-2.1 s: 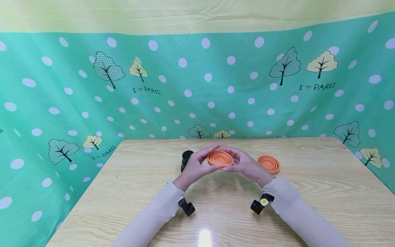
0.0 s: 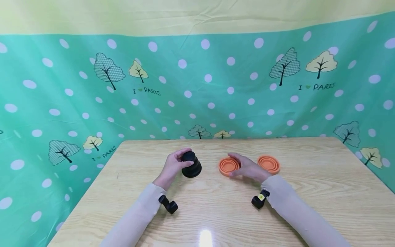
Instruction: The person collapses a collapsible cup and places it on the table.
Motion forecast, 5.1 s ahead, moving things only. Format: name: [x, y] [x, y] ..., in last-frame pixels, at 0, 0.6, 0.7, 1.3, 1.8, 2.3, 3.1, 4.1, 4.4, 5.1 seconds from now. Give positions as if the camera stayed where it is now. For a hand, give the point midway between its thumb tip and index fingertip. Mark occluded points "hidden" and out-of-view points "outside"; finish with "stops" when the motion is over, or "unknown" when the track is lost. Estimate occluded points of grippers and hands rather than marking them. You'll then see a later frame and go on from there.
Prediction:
black collapsible cup: [191, 165] [205, 164] [208, 165] [215, 165] [217, 161] [217, 166] [219, 172] [221, 169] [222, 168] [225, 158]
left hand: [190, 156] [203, 157] [206, 157] [215, 160] [216, 160] [210, 153] [216, 159] [216, 158] [216, 157] [214, 151]
right hand: [228, 165] [223, 162] [222, 162] [222, 162] [225, 158] [225, 160] [224, 162] [222, 160] [222, 160] [227, 151]

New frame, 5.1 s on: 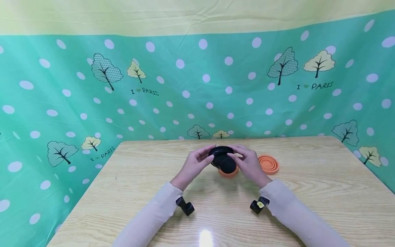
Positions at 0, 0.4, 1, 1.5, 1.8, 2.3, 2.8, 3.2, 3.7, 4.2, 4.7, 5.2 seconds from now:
black collapsible cup: [223, 158] [221, 158] [219, 164] [219, 166] [222, 161] [220, 161] [219, 167] [218, 167] [218, 164] [218, 168] [222, 158] [219, 160]
left hand: [213, 151] [213, 151] [214, 153] [214, 152] [213, 149] [214, 153] [216, 156] [215, 154] [215, 154] [218, 158] [214, 151] [213, 153]
right hand: [225, 151] [225, 152] [220, 155] [218, 157] [223, 153] [223, 153] [218, 160] [219, 162] [220, 158] [218, 160] [225, 152] [224, 153]

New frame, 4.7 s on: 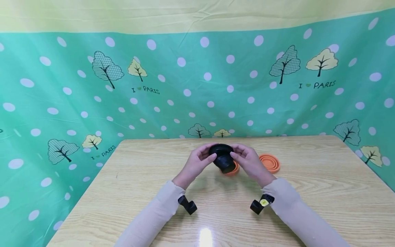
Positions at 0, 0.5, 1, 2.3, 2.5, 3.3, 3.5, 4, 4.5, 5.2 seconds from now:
black collapsible cup: [223, 157] [220, 159] [221, 167] [221, 162] [221, 162] [220, 165] [220, 168] [223, 160] [222, 161] [221, 164]
left hand: [215, 150] [215, 152] [218, 158] [216, 155] [216, 156] [218, 159] [219, 159] [216, 152] [216, 154] [219, 157]
right hand: [227, 151] [226, 152] [220, 160] [224, 155] [224, 155] [221, 158] [220, 160] [225, 152] [225, 153] [222, 157]

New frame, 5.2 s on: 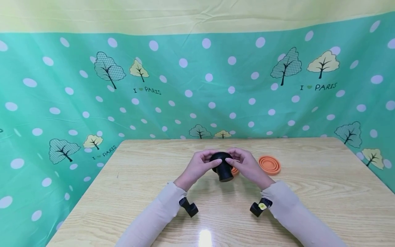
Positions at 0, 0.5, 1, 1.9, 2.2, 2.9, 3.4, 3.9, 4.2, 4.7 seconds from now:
black collapsible cup: [222, 165] [221, 167] [222, 166] [222, 161] [223, 161] [227, 154] [225, 154] [225, 161] [225, 155] [225, 155]
left hand: [220, 158] [218, 159] [218, 159] [219, 157] [219, 155] [220, 147] [219, 146] [221, 150] stops
right hand: [223, 158] [222, 159] [223, 157] [223, 159] [224, 159] [230, 151] [229, 151] [224, 159] [227, 154] [227, 154]

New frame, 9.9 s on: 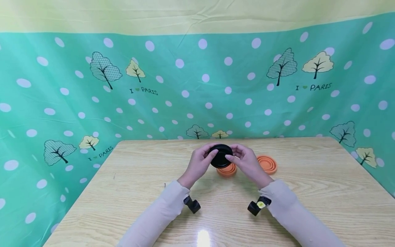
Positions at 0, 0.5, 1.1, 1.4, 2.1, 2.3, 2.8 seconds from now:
black collapsible cup: [221, 156] [222, 155] [221, 154] [217, 153] [213, 153] [209, 155] [201, 159]
left hand: [218, 148] [215, 148] [214, 149] [212, 149] [206, 151] [204, 153] [197, 157]
right hand: [224, 154] [223, 155] [223, 155] [221, 151] [214, 154] [211, 156] [210, 157]

